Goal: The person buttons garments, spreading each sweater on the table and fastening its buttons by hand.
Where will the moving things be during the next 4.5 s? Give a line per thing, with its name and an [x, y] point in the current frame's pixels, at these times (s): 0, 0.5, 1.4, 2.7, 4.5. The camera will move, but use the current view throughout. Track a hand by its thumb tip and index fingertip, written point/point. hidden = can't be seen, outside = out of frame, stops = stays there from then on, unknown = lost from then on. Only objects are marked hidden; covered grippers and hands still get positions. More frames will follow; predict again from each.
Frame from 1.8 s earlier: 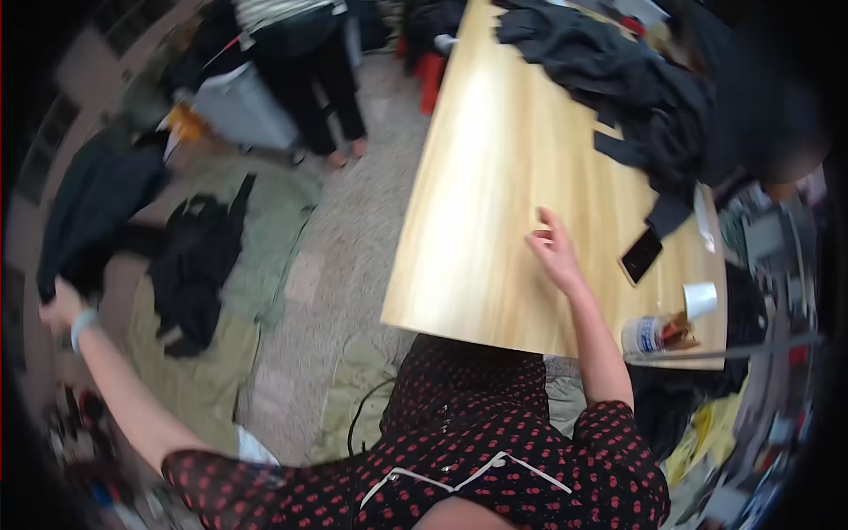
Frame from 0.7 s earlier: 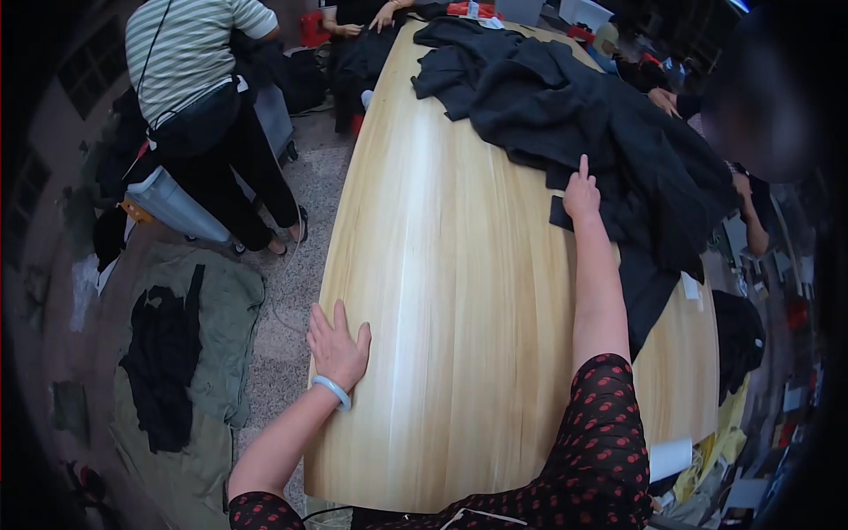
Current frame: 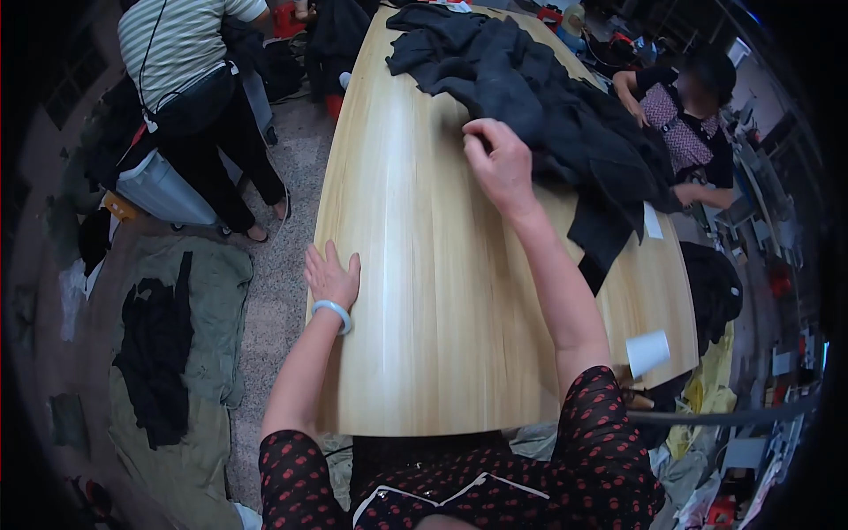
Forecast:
dark gray buttoned cardigan: [530, 106] [446, 253] [393, 296] [411, 329] [357, 326]
left hand: [354, 258]/[327, 242] [376, 315]/[385, 304] [283, 420]/[290, 408] [236, 434]/[263, 423] [227, 77]/[304, 35]
right hand: [471, 139]/[471, 134] [388, 367]/[383, 358] [609, 109]/[605, 108] [470, 328]/[479, 298] [459, 215]/[466, 173]

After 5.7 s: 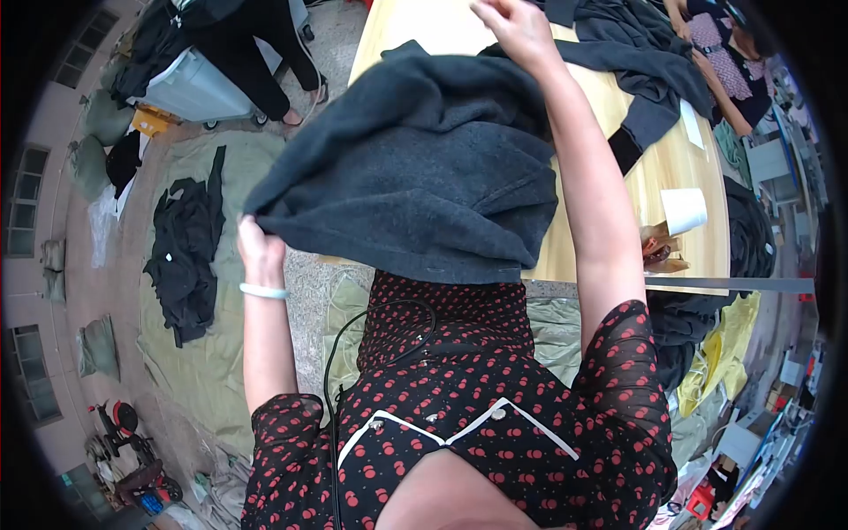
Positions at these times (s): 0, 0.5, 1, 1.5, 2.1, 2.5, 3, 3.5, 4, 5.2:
dark gray buttoned cardigan: [417, 172] [441, 170] [433, 158] [419, 176] [438, 161] [454, 161] [438, 175] [455, 173] [448, 162] [483, 165]
left hand: [248, 204]/[257, 191] [371, 146]/[346, 119] [335, 50]/[341, 49] [279, 109]/[284, 118] [494, 184]/[502, 158] [428, 61]/[428, 60] [412, 135]/[392, 129] [415, 164]/[426, 143] [508, 234]/[514, 229] [494, 138]/[475, 160]
right hand: [478, 10]/[485, 8] [531, 114]/[530, 81] [547, 69]/[545, 62] [494, 49]/[495, 43] [554, 152]/[572, 137] [587, 76]/[606, 69] [512, 108]/[513, 92] [542, 143]/[544, 131] [563, 200]/[564, 189] [642, 143]/[637, 123]

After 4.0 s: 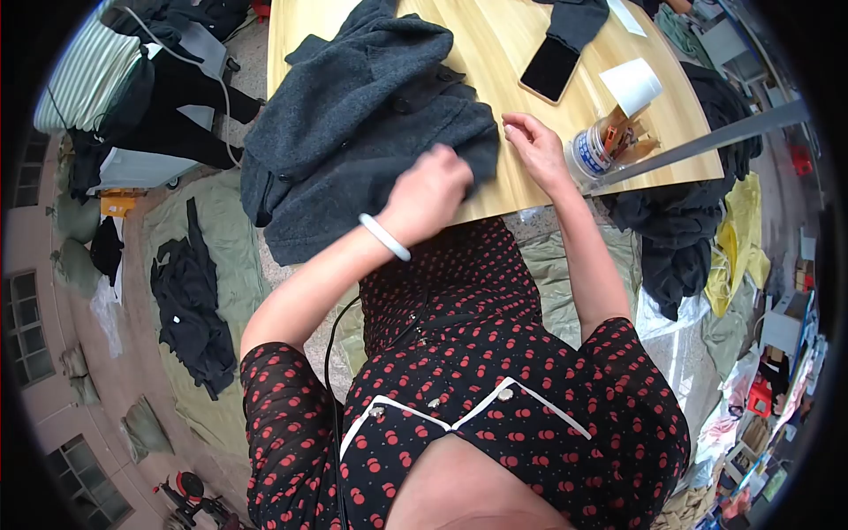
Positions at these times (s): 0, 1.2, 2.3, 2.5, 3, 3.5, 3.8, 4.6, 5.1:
dark gray buttoned cardigan: [364, 132] [377, 119] [371, 143] [375, 146] [332, 139] [333, 137] [335, 132] [351, 128] [346, 133]
left hand: [454, 182]/[458, 174] [371, 88]/[369, 118] [420, 84]/[410, 76] [447, 51]/[433, 48] [431, 73]/[424, 85] [443, 82]/[444, 92] [449, 86]/[453, 98] [451, 123]/[441, 120] [441, 114]/[443, 106]
right hand: [507, 127]/[505, 116] [544, 24]/[529, 6] [513, 197]/[500, 183] [516, 137]/[499, 116] [456, 99]/[440, 86] [464, 101]/[458, 91] [471, 104]/[465, 85] [470, 121]/[472, 110] [478, 116]/[470, 103]

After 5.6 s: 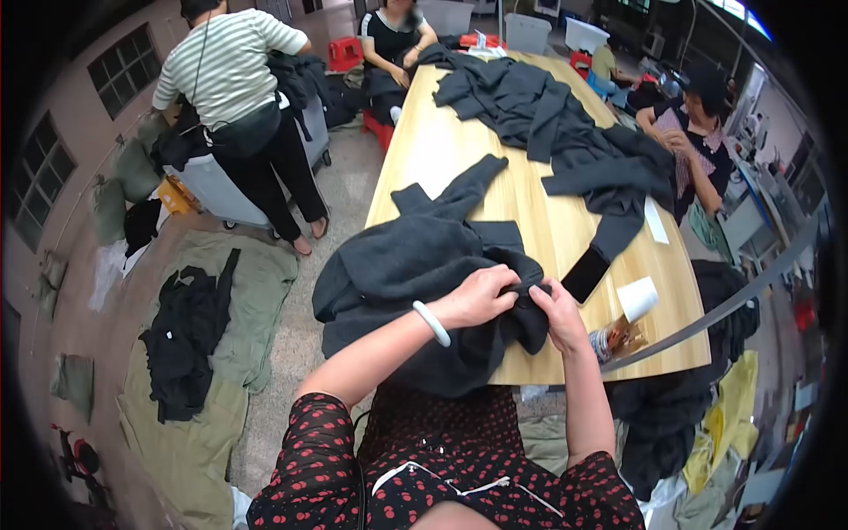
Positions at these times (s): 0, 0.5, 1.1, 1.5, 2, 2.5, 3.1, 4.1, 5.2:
dark gray buttoned cardigan: [424, 285] [428, 282] [446, 279] [446, 287] [434, 281] stops
left hand: [512, 296]/[514, 284] [511, 284]/[514, 267] [423, 315]/[422, 314] [401, 281]/[402, 273] [285, 516]/[256, 455] [233, 451]/[209, 389] [178, 411]/[141, 347] [162, 512]/[106, 486] unknown
right hand: [532, 289]/[527, 281] [537, 284]/[530, 275] [603, 248]/[591, 240] [558, 278]/[571, 258] unknown

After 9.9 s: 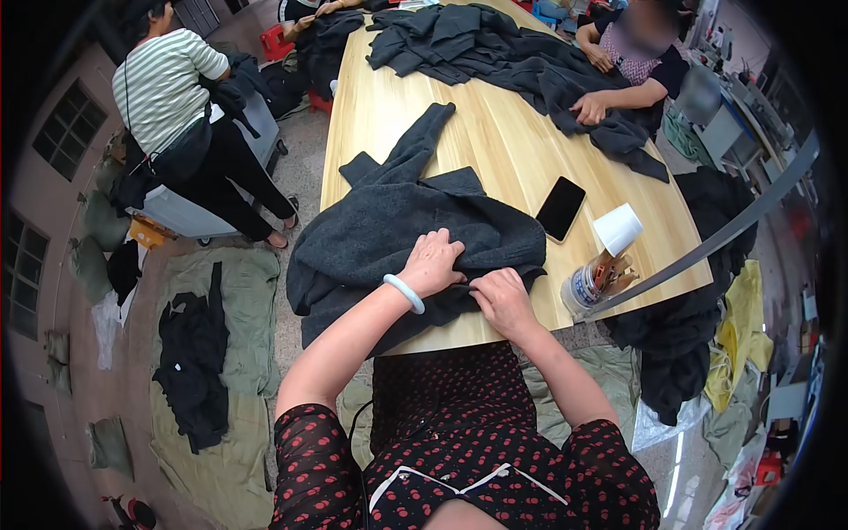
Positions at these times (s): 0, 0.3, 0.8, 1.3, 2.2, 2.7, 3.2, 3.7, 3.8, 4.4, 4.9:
left hand: [460, 277]/[457, 255] [462, 251]/[458, 240] [460, 241]/[462, 244] [464, 265]/[451, 260] [456, 259]/[453, 255] [420, 240]/[413, 240] [405, 284]/[401, 265] [413, 244]/[401, 247] [417, 265]/[403, 262] [404, 280]/[399, 270] [415, 251]/[403, 258]
right hand: [475, 294]/[475, 285] [485, 272]/[481, 264] [475, 254]/[475, 243] [476, 259]/[478, 253] [486, 257]/[485, 253] [493, 242]/[495, 233] [435, 290]/[434, 280] [438, 280]/[432, 275] [441, 277]/[436, 271] [441, 275]/[435, 271] [432, 272]/[426, 267]

